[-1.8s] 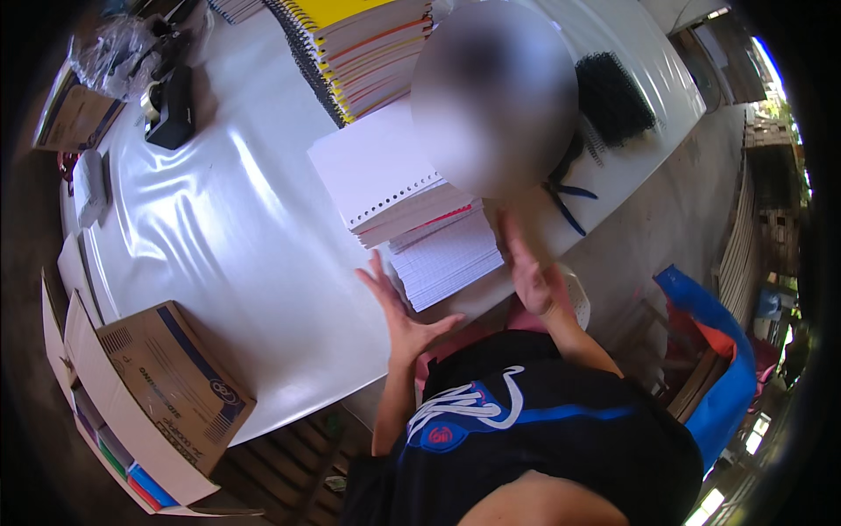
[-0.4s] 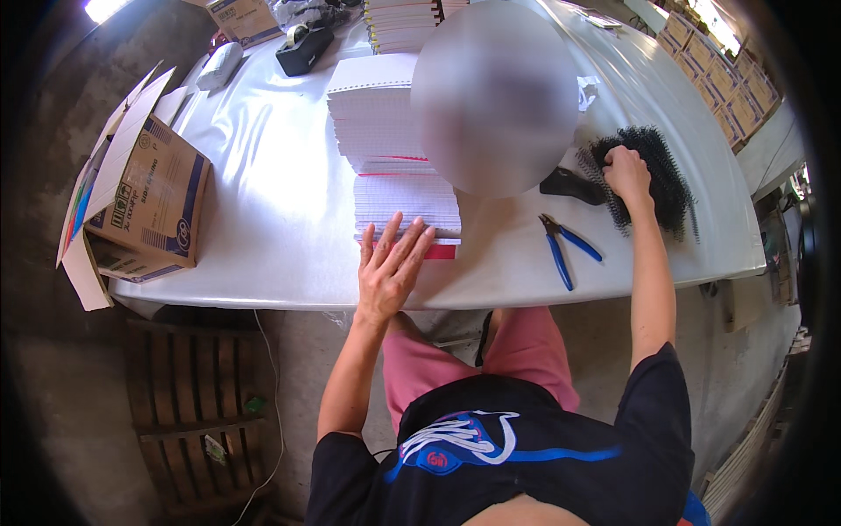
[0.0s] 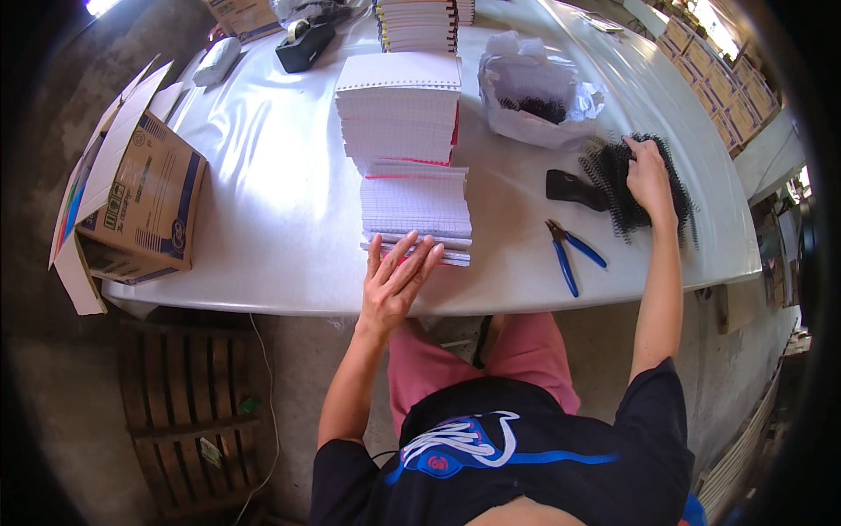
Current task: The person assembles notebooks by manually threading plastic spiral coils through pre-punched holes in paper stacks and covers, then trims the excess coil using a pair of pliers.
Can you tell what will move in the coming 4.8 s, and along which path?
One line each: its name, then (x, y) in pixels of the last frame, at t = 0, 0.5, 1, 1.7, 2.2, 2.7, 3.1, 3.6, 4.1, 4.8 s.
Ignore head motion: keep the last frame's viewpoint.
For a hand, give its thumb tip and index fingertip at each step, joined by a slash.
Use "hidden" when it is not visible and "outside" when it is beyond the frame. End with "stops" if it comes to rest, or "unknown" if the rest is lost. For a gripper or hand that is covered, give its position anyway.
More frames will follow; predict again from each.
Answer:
short stack of punched paper with red covers: (415, 210) (419, 218) (446, 205) stops
red-covered notebook: hidden hidden hidden (455, 246) (454, 247) (456, 258) (458, 274) (456, 280) (456, 275) (462, 280)
black spiral coil: hidden hidden (625, 182) (547, 238) (503, 262) (535, 274) (551, 262) (535, 268) (538, 274) (539, 278)
left hand: (421, 266)/(438, 246) (419, 262)/(348, 173) (444, 256)/(366, 182) (459, 259)/(479, 238) (452, 264)/(478, 239) (459, 282)/(482, 248) (491, 284)/(473, 267) (501, 278)/(474, 269) stops
right hand: (631, 161)/(627, 136) (608, 183)/(609, 158) (625, 173)/(623, 166) (527, 241)/(519, 211) (528, 266)/(502, 221) (530, 265)/(530, 222) (547, 262)/(536, 243) (528, 267)/(518, 257) (526, 269)/(513, 267) (530, 281)/(521, 269)

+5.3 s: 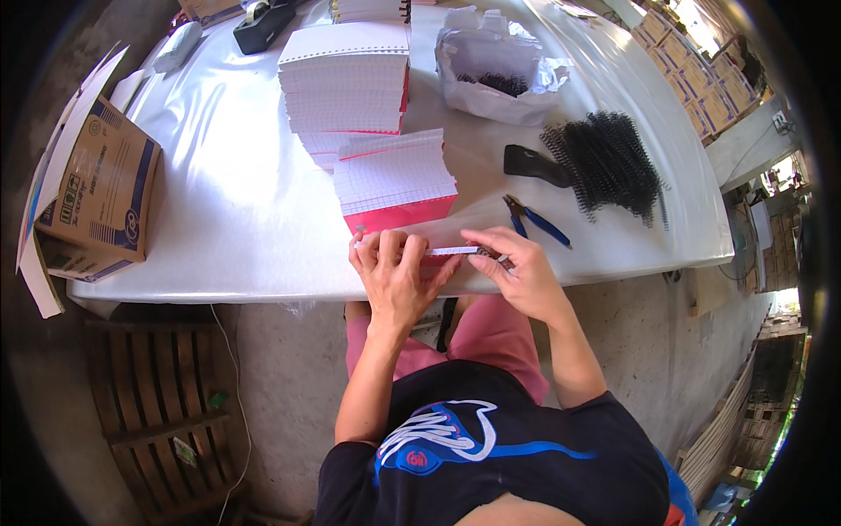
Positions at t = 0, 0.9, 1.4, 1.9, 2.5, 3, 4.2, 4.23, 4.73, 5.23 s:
red-covered notebook: (417, 255) (417, 254) (417, 254) (482, 306) (454, 304) (438, 301) (439, 273) (433, 278) (422, 284) (422, 263)
black spiral coil: (499, 256) (504, 252) (506, 256) (507, 243) (485, 263) (476, 257) (486, 237) (483, 239) (457, 238) (577, 245)
blue-handled pliers: (530, 218) (530, 218) (530, 218) (530, 218) (522, 229) (552, 234) (547, 208) (553, 208) (533, 205) (533, 205)
left hand: (453, 257)/(421, 249) (453, 257)/(422, 247) (450, 256)/(421, 246) (497, 250)/(498, 246) (486, 247)/(486, 265) (474, 238)/(478, 262) (474, 226)/(481, 256) (469, 228)/(478, 259) (443, 249)/(438, 234) (472, 266)/(433, 234)
right hand: (468, 268)/(470, 234) (484, 260)/(479, 235) (489, 255)/(495, 227) (503, 238)/(506, 209) (511, 251)/(539, 214) (540, 257)/(554, 215) (551, 210)/(553, 195) (553, 206)/(558, 191) (488, 225)/(491, 188) (599, 216)/(577, 200)

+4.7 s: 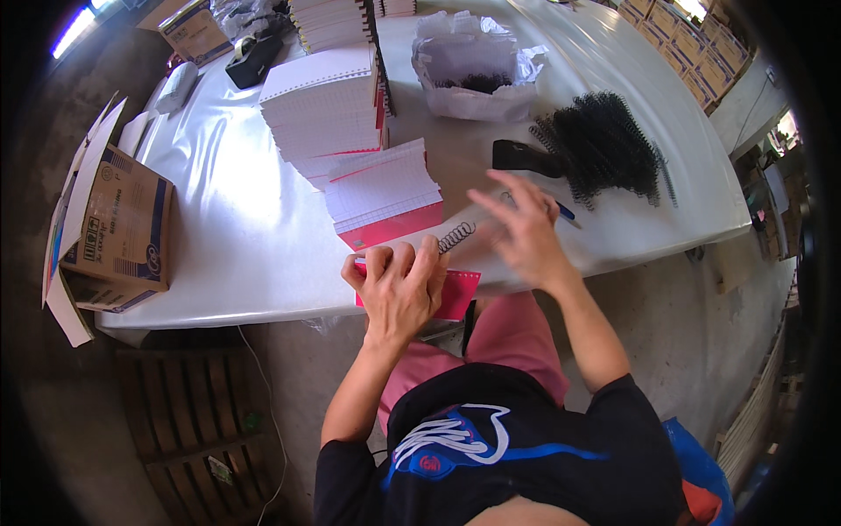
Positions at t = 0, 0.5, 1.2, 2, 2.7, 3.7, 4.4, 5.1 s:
red-covered notebook: (420, 289) (419, 269) (411, 266) (420, 267) (431, 273) (464, 273) (468, 273) (463, 237)
black spiral coil: (449, 242) (560, 234) (496, 254) (504, 267) (507, 283) (495, 276) (481, 269) (467, 218)
blue-handled pliers: (559, 210) (559, 210) (559, 210) (559, 210) (559, 210) (559, 210) (559, 210) (532, 207)
black rubber pad: (527, 158) (527, 158) (527, 158) (527, 158) (491, 262) (491, 248) (494, 198) (504, 142)
left hand: (438, 253)/(430, 240) (469, 267)/(424, 241) (459, 261)/(426, 250) (462, 272)/(430, 251) (464, 282)/(422, 267) (486, 280)/(419, 243) (471, 269)/(421, 248) (444, 246)/(428, 231)
right hand: (481, 226)/(482, 189) (578, 201)/(553, 188) (479, 266)/(469, 249) (501, 252)/(481, 242) (504, 271)/(490, 257) (493, 259)/(468, 250) (500, 202)/(479, 184) (531, 227)/(533, 188)

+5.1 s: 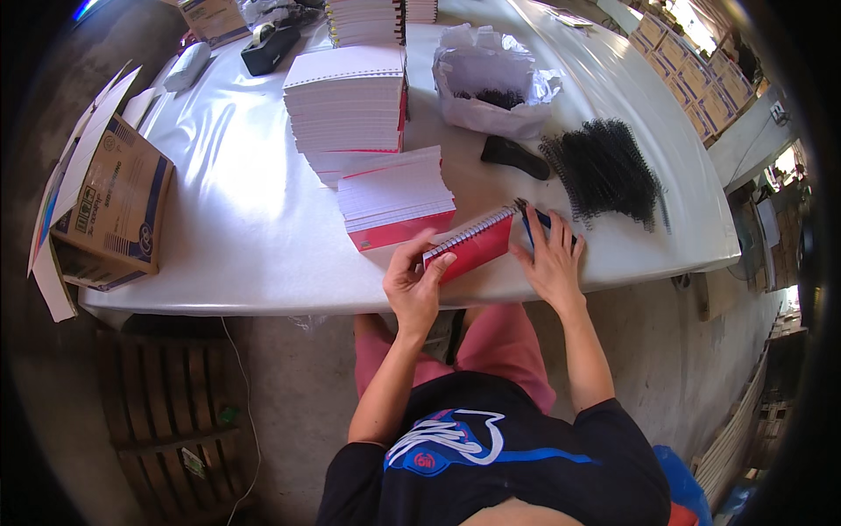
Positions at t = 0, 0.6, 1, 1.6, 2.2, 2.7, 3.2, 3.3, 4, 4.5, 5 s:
red-covered notebook: (469, 247) (475, 238) (483, 236) (268, 256) (258, 263) stops
red-covered notebook: hidden hidden hidden hidden hidden hidden (410, 235) (410, 235) (409, 248) (420, 256) (417, 259)
black spiral coil: (473, 229) (490, 225) (497, 230) (237, 254) (237, 261) stops
black spiral coil: hidden hidden hidden hidden hidden hidden hidden hidden (509, 184) (501, 238) (488, 245)
blue-handled pliers: (535, 224) (504, 287) (500, 310) (540, 245) stops
loose white punched sheet: hidden hidden hidden hidden (413, 267) (381, 206) hidden hidden hidden hidden hidden
left hand: (449, 254)/(434, 238) (464, 266)/(458, 254) (470, 275)/(466, 265) (241, 283)/(230, 278) (407, 309)/(401, 273) (398, 240)/(401, 199) (402, 240)/(420, 218) (403, 241)/(420, 219) (410, 263)/(424, 233) (463, 268)/(431, 253) (467, 261)/(429, 254)
right hand: (530, 243)/(536, 206) (495, 310)/(490, 274) (505, 322)/(486, 292) (536, 261)/(540, 235) (470, 291)/(457, 257) (518, 181)/(542, 146) (585, 168)/(584, 162) (589, 159)/(588, 152) (516, 186)/(507, 162) (506, 243)/(494, 228) (496, 247)/(487, 234)

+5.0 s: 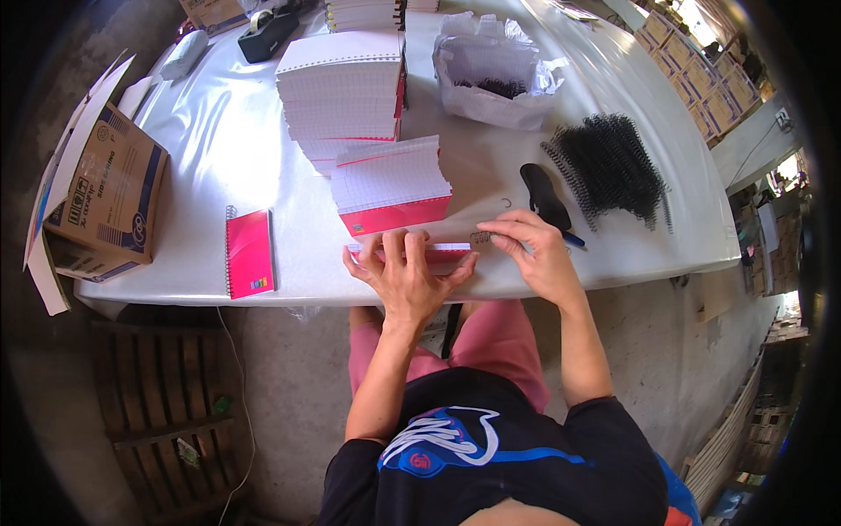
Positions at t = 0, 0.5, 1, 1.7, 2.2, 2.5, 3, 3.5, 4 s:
red-covered notebook: (413, 251) (417, 248) (418, 256) (435, 264) (434, 266) (449, 269) (455, 275) (463, 272) (445, 251)
black spiral coil: (486, 238) (492, 252) (503, 262) (504, 282) (504, 288) (516, 306) (505, 294) (521, 294) (510, 289)
black rubber pad: (544, 196) (544, 196) (544, 196) (542, 196) (532, 232) (472, 254) (513, 277) (543, 295) (482, 269)
left hand: (464, 254)/(425, 246) (463, 252)/(427, 234) (467, 261)/(423, 233) (462, 275)/(420, 256) (468, 275)/(424, 254) (479, 281)/(436, 256) (481, 288)/(443, 263) (482, 284)/(443, 260) (478, 274)/(438, 243)
right hand: (495, 241)/(485, 226) (492, 254)/(473, 243) (491, 265)/(477, 242) (554, 210)/(524, 195) (534, 224)/(512, 202) (517, 265)/(467, 241) (515, 281)/(489, 257) (509, 285)/(489, 271) (485, 267)/(468, 249)

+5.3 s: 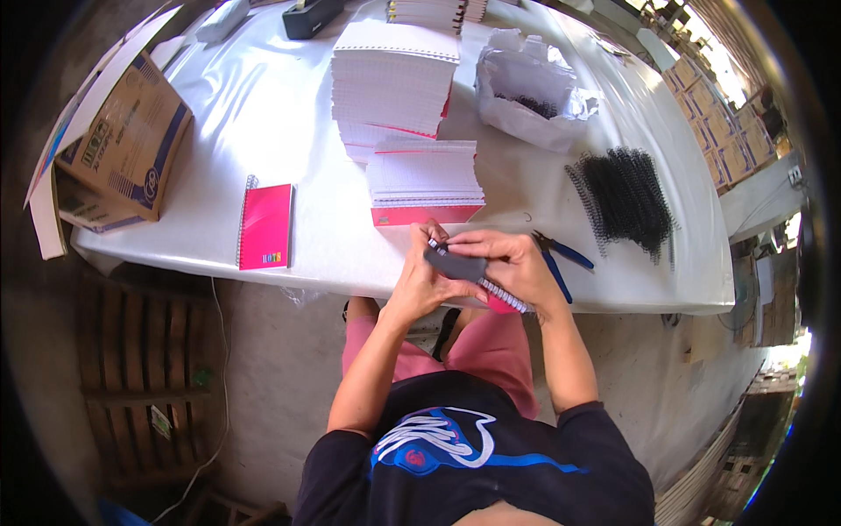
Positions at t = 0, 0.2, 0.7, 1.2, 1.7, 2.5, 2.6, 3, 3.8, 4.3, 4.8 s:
short stack of punched paper with red covers: (424, 183) (424, 183) (424, 183) (424, 183) (424, 183) (416, 185) (415, 184) (418, 182) (435, 186) (442, 187) (446, 185)
red-covered notebook: (480, 283) (477, 270) (474, 227) (470, 226) (455, 226) (259, 253) (250, 251) (275, 233) (270, 229) stops
black spiral coil: (489, 285) (489, 270) (481, 212) (477, 216) (468, 210) (284, 254) (273, 254) (300, 234) stops
blue-handled pliers: (557, 258) (557, 258) (559, 253) (485, 267) (536, 263) (553, 264) stops
black rubber pad: (456, 264) (516, 204) (540, 191) stops
left hand: (485, 290)/(438, 236) (459, 247)/(439, 234) (447, 231)/(439, 213) (451, 243)/(449, 225) (426, 220)/(418, 204) (255, 189)/(271, 180) (271, 187)/(289, 187) (300, 184)/(307, 174) (355, 156)/(366, 155) (448, 223)/(378, 154) (458, 240)/(447, 181)
right hand: (483, 263)/(458, 244) (538, 223)/(528, 197) (547, 266)/(560, 238) (473, 290)/(472, 254) (524, 277)/(540, 244) (444, 215)/(445, 176) (443, 215)/(442, 175) (443, 217)/(441, 175) (453, 207)/(479, 141) (460, 233)/(486, 153) (561, 213)/(581, 181)

